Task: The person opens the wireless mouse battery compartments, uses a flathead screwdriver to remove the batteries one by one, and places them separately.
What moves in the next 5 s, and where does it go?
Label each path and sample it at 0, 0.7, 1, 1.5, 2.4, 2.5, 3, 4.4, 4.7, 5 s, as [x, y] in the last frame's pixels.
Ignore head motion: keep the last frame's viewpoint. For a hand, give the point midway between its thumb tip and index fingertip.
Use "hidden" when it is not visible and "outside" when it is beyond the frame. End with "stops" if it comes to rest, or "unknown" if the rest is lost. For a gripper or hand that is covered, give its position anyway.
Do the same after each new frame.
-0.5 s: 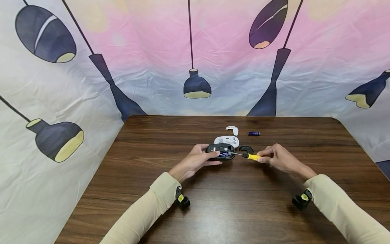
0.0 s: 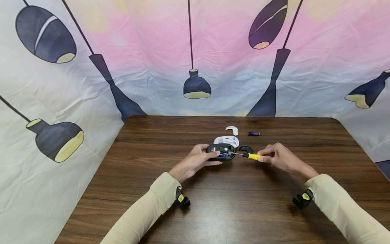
yellow-handled screwdriver: [249, 156] [257, 145] [264, 140] [277, 138] [286, 145] stops
right hand: [254, 158] [264, 149] [272, 148] [283, 149] [286, 157] [285, 158] [285, 159] [253, 154] [241, 149] [232, 150]

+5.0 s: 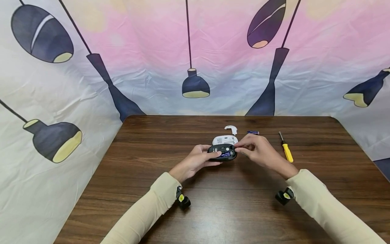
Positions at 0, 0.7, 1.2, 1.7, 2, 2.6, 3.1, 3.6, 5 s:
blue AA battery: [226, 155] [226, 155] [226, 156] [228, 153] [231, 152] [248, 148] [260, 150] [265, 153] [266, 152]
right hand: [231, 150] [225, 155] [225, 155] [228, 151] [231, 150] [250, 146] [261, 148] [266, 151] [267, 154]

